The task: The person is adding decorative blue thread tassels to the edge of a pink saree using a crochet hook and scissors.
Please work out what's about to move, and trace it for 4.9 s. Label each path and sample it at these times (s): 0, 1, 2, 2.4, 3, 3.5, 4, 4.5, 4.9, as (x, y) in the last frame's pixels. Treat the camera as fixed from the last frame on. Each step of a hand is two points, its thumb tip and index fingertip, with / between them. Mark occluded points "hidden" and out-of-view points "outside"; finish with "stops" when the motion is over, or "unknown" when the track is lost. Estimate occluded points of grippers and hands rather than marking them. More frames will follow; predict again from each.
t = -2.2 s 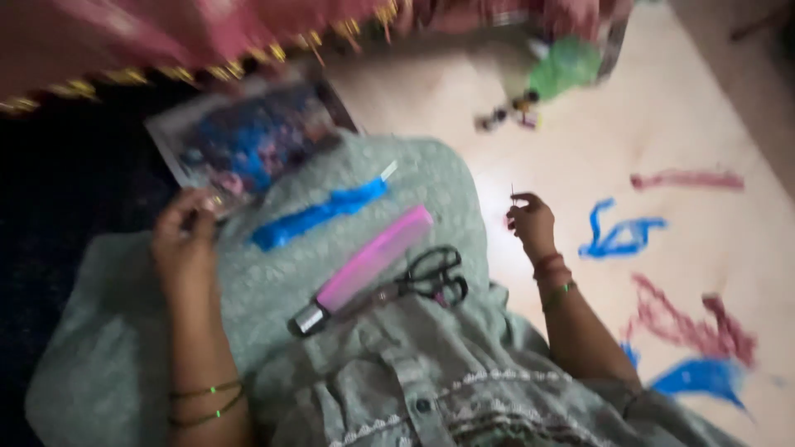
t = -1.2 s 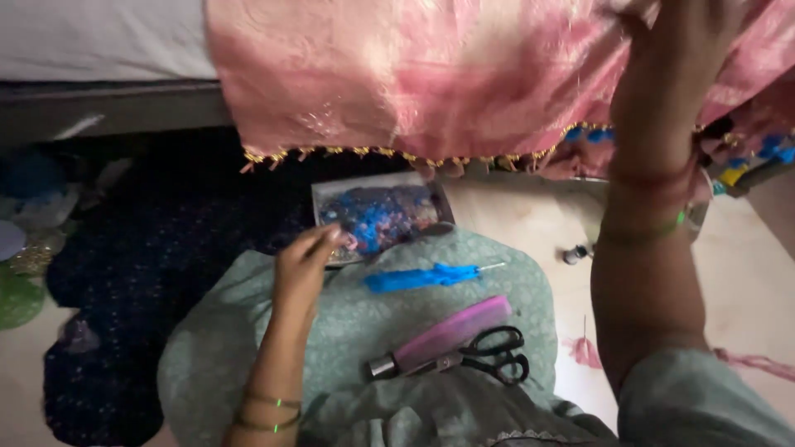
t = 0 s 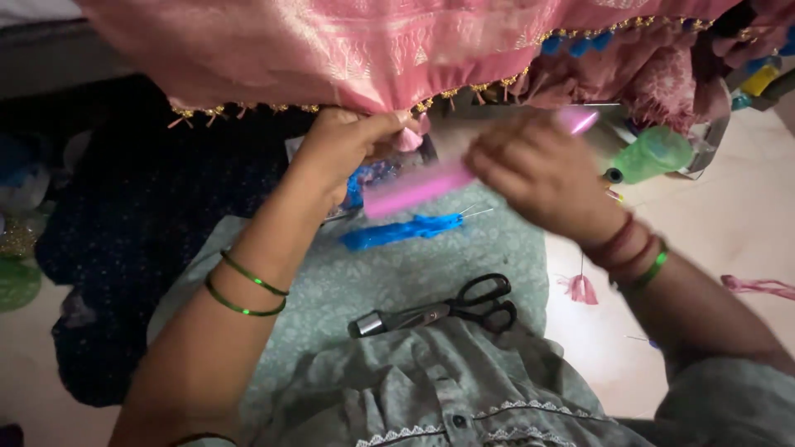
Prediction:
pink saree with beaded edge: (373, 47) (392, 28) (397, 27) (382, 41) stops
pink plastic comb: (466, 168) (429, 276) (423, 265) stops
long blue thread bundle on a needle: (397, 231) (397, 231) (397, 231) (397, 231) (382, 215) (378, 220) (610, 176) (495, 245) (495, 245)
short blue thread tassel on a needle: (432, 223) (432, 223) (432, 223) (432, 223) (432, 223) (432, 223) (432, 223) (437, 218) (439, 197)
left hand: (400, 116)/(412, 123) (411, 122)/(415, 116) (240, 101)/(247, 92) (292, 164)/(295, 151) (340, 223)/(349, 220) (318, 243)/(318, 241) (351, 231)/(343, 205) (328, 248)/(318, 225) (373, 216)/(368, 212)
right hand: (487, 171)/(469, 156) (466, 271)/(441, 264) (695, 46)/(676, 43) (531, 161)/(526, 158) (459, 199)/(456, 196) (494, 200)/(493, 196) (629, 180)/(622, 166) (478, 203)/(474, 202) (479, 193)/(466, 190)

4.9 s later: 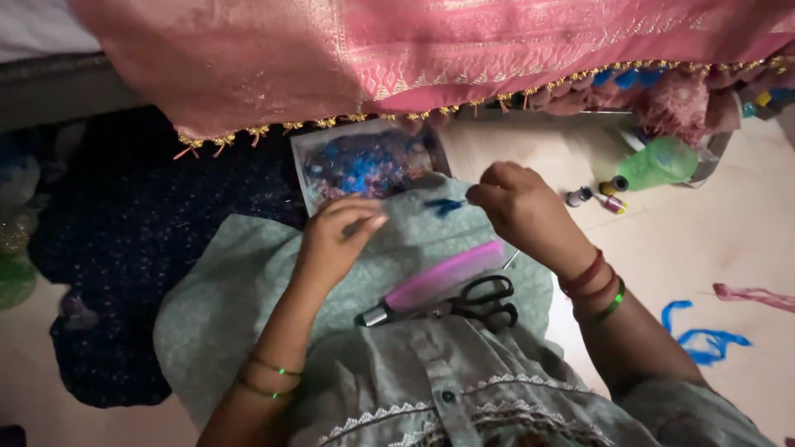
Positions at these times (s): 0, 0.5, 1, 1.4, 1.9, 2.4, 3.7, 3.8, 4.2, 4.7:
pink saree with beaded edge: (397, 52) (397, 52) (397, 52) (397, 52) (383, 47) (405, 49) (396, 47) (394, 46) (408, 48) (413, 47)
short blue thread tassel on a needle: (445, 206) (443, 218) (441, 233) (440, 231) (492, 218) (487, 179) hidden hidden hidden (474, 166)
left hand: (380, 222)/(375, 218) (442, 235)/(447, 224) (436, 253)/(429, 205) (430, 250)/(427, 248) (484, 150)/(478, 138) (475, 151)/(478, 146) (472, 164)/(477, 157) (472, 165)/(476, 157) (472, 165)/(474, 169) (471, 133)/(485, 125)
right hand: (485, 203)/(473, 200) (450, 213)/(449, 194) (463, 213)/(462, 203) (488, 204)/(488, 202) (520, 194)/(516, 174) (490, 161)/(493, 147) (490, 164)/(487, 151) (490, 162)/(490, 156) (482, 165)/(476, 147) (499, 136)/(503, 124)

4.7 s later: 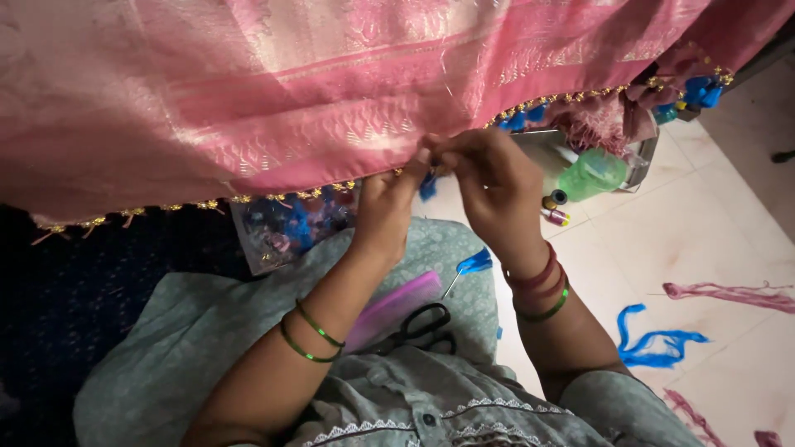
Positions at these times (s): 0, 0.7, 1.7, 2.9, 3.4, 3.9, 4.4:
pink saree with beaded edge: (360, 84) (352, 92) (377, 99) (371, 103) (350, 95) stops
short blue thread tassel on a needle: (429, 186) (444, 163) (447, 188) hidden (433, 180) (438, 185) (433, 180)
left hand: (424, 155)/(436, 146) (439, 185)/(444, 180) (419, 191)/(435, 176) (415, 183)/(417, 181) (428, 193)/(434, 190) (427, 192)/(430, 186) (429, 196)/(428, 188)
right hand: (449, 155)/(451, 145) (486, 142)/(501, 129) (462, 174)/(467, 162) (454, 190)/(455, 183) (443, 193)/(445, 184) (452, 199)/(444, 189) (434, 189)/(438, 176)

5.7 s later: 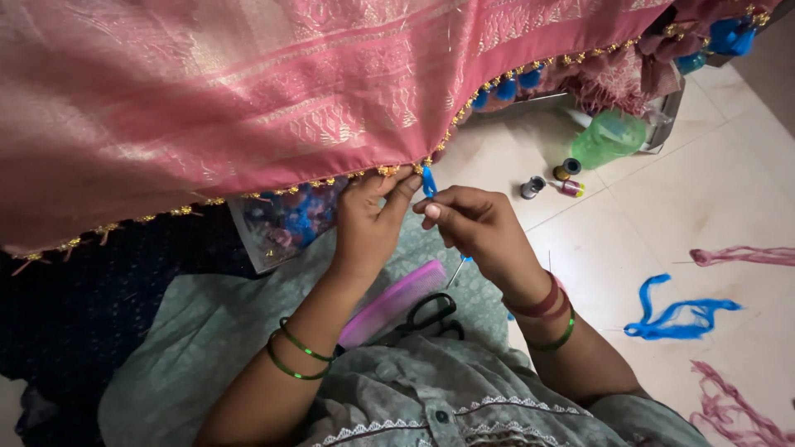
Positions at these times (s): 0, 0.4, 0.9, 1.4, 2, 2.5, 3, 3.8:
pink saree with beaded edge: (323, 84) (312, 86) (309, 84) (294, 71) (301, 72) stops
short blue thread tassel on a needle: (429, 183) (418, 181) (411, 180) (403, 166) (406, 166) (410, 167) stops
left hand: (414, 180)/(412, 169) (407, 174)/(425, 171) (405, 179)/(419, 173) (383, 180)/(382, 168) (382, 160)/(395, 159) (409, 168)/(417, 165) (416, 180)/(411, 169) (397, 155)/(414, 157)
right hand: (432, 210)/(420, 210) (431, 215)/(423, 208) (441, 179)/(431, 164) (406, 174)/(394, 184) (411, 177)/(403, 185) (428, 176)/(430, 160) (414, 161)/(402, 165) (419, 187)/(415, 168)

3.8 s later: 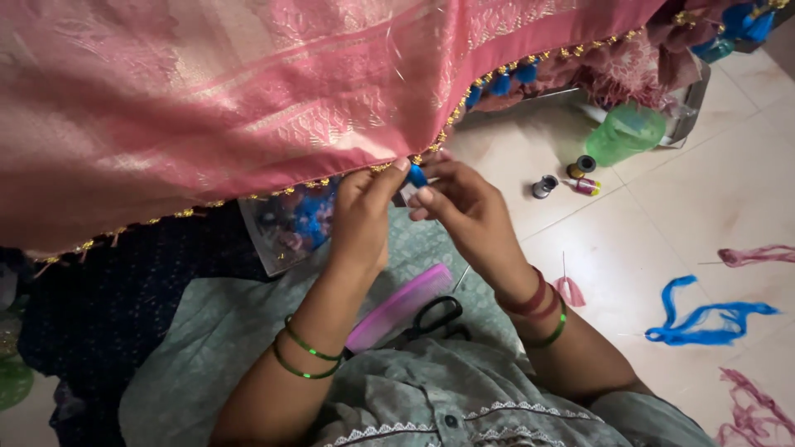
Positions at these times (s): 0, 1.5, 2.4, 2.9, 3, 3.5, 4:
pink saree with beaded edge: (304, 84) (304, 100) (303, 91) (295, 96) (296, 97) (294, 109) (294, 109)
short blue thread tassel on a needle: (416, 176) (420, 189) (420, 175) (421, 183) (422, 185) (528, 224) (524, 273)
left hand: (401, 162)/(418, 163) (419, 203)/(425, 199) (387, 195)/(390, 169) (406, 183)/(409, 179) (408, 188)/(407, 178) (365, 205)/(358, 184) (425, 259)/(425, 252)
right hand: (424, 193)/(420, 174) (435, 214)/(442, 204) (430, 212)/(433, 195) (435, 215)/(440, 200) (437, 217)/(442, 203) (547, 238)/(545, 231) (568, 274)/(559, 270)

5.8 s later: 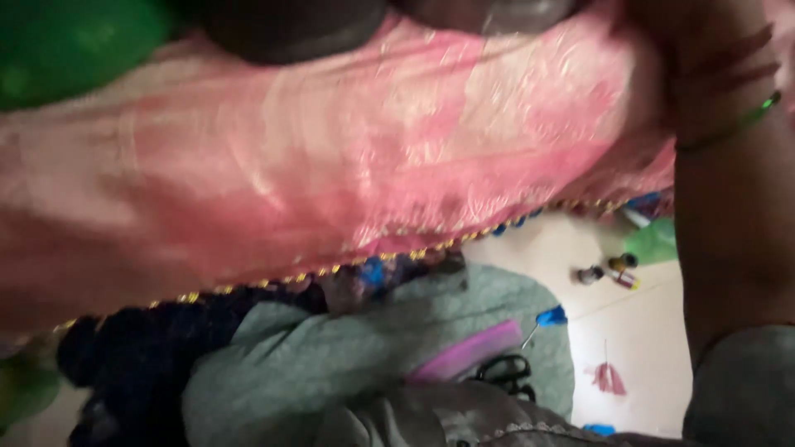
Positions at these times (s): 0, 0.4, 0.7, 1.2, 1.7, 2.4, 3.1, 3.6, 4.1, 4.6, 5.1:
pink plastic comb: (466, 351) (466, 351) (466, 351) (466, 351) (466, 351) (466, 351) (399, 369) (717, 330) (715, 328) (633, 306) (555, 306)
long blue thread bundle on a needle: (550, 317) (550, 317) (550, 317) (578, 304) (535, 356) (599, 309) (326, 301) (484, 264) (631, 287) (549, 315) (529, 312)

